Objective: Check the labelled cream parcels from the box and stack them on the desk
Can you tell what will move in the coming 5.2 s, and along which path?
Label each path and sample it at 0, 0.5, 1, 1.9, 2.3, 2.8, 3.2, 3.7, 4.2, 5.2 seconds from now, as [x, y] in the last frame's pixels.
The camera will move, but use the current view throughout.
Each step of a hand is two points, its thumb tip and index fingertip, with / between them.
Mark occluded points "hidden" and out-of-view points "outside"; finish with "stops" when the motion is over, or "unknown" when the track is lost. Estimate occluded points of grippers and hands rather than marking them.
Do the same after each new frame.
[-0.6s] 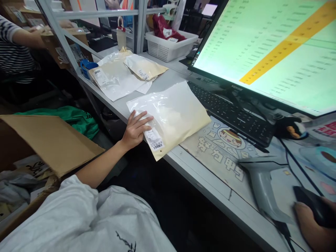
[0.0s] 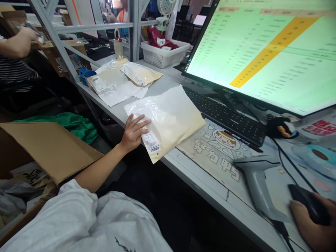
large cream parcel with label: [165, 122] [161, 122] [160, 121] [157, 120] stops
left hand: [142, 129]/[146, 134] [139, 128]/[144, 129] [140, 123]/[145, 115] [140, 123]/[140, 119] [139, 122]/[140, 119] unknown

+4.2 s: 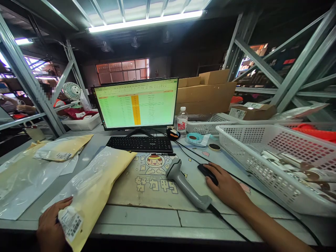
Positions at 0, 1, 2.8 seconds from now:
large cream parcel with label: [94, 187] [94, 187] [104, 195]
left hand: [70, 208]/[71, 203] [69, 208]/[70, 202] [86, 226]/[93, 200]

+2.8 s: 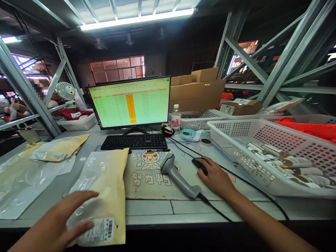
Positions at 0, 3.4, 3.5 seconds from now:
smaller cream parcel with label: [60, 148] [46, 151] [49, 153]
left hand: [87, 219]/[92, 196] [60, 160]/[59, 151] [63, 154]/[63, 152]
right hand: [200, 167]/[195, 159] [191, 166]/[187, 161] [198, 169]/[193, 161]

